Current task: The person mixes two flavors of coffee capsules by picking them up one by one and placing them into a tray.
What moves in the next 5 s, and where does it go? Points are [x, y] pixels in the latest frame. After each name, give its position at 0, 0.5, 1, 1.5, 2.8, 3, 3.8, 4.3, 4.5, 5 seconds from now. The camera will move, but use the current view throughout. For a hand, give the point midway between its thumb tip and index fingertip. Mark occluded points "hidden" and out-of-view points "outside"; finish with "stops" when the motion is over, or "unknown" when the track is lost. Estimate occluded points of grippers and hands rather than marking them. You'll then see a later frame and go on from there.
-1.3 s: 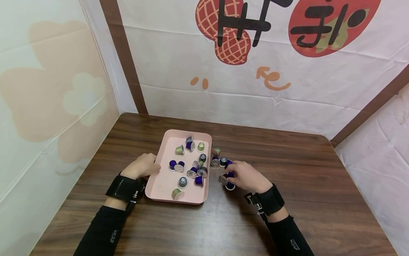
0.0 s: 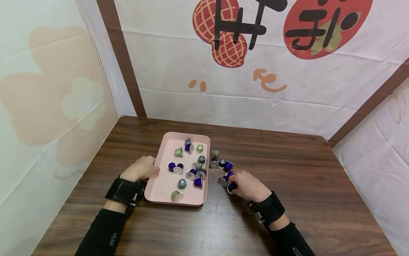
dark blue coffee capsule: [232, 187] [233, 185] [225, 179] [208, 169] [187, 155] stops
right hand: [221, 189] [221, 186] [215, 180] [198, 170] [191, 158] [198, 160] [220, 176] [222, 180] stops

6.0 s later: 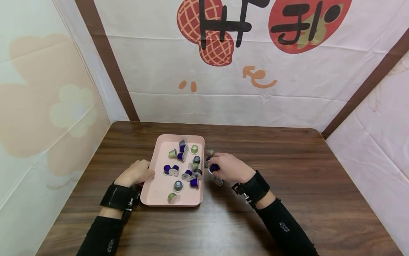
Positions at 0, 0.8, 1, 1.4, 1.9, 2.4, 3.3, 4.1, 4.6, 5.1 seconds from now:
dark blue coffee capsule: [213, 169] [187, 161] [187, 163] [178, 163] stops
dark blue coffee capsule: [223, 164] [223, 164] [223, 164] [223, 164] [223, 164] [224, 165] [230, 164] [225, 162] [205, 167] [192, 161]
right hand: [202, 170] [176, 162] [176, 162] [186, 156] [207, 157] [214, 164] [219, 165] [213, 164] [193, 168] [181, 163]

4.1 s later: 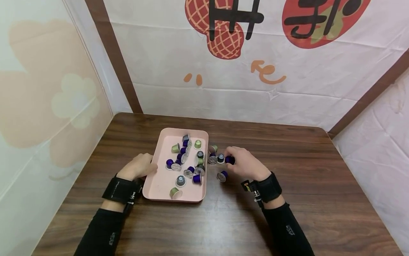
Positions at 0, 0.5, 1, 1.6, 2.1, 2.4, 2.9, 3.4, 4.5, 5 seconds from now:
dark blue coffee capsule: [229, 160] [208, 164] [195, 158] [193, 152] [192, 159] stops
dark blue coffee capsule: [222, 176] [222, 176] [222, 176] [222, 176] [222, 176] [222, 176] [222, 176] [223, 177] [220, 170] [205, 168]
right hand: [217, 161] [196, 165] [184, 158] [182, 154] [193, 149] [204, 156] [208, 175] [211, 179] [208, 172] [193, 170]

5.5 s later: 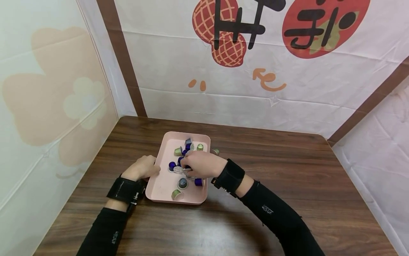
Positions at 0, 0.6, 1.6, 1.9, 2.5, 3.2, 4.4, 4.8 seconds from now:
dark blue coffee capsule: [187, 170] [176, 172] [166, 178] stops
gray-blue coffee capsule: [223, 162] [223, 162] [223, 162] [223, 162] [223, 164] [225, 165] [191, 162] [179, 166]
right hand: [178, 172] [167, 174] [200, 157] [213, 159] [212, 164] [213, 166] [181, 161] [171, 165]

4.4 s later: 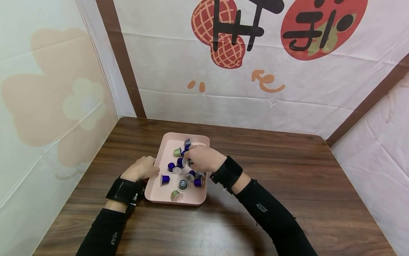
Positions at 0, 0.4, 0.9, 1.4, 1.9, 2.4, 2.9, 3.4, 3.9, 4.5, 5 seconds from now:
gray-blue coffee capsule: [190, 163] [178, 168] [173, 179] stops
dark blue coffee capsule: [214, 164] [214, 164] [214, 164] [214, 164] [214, 164] [217, 167] [219, 169] [221, 168] [212, 159] [192, 157] [177, 155]
right hand: [180, 162] [170, 166] [165, 171] [182, 160] [205, 157] [206, 166] [208, 170] [209, 169] [200, 161] [182, 158] [168, 157]

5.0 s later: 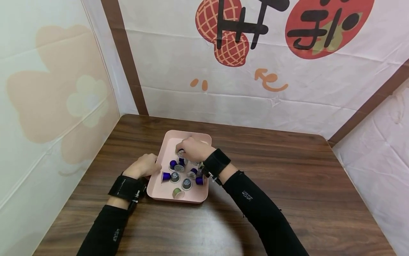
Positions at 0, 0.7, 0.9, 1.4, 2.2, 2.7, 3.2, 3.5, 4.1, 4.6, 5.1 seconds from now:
dark blue coffee capsule: [181, 153] [175, 150] [176, 145] stops
light green coffee capsule: [216, 152] [216, 152] [216, 152] [216, 152] [216, 152] [218, 155] [220, 156] [221, 156] [215, 154] [200, 153] [185, 154]
right hand: [170, 155] [164, 152] [167, 150] [192, 145] [207, 151] [207, 154] [209, 156] [209, 156] [203, 154] [188, 154] [175, 155]

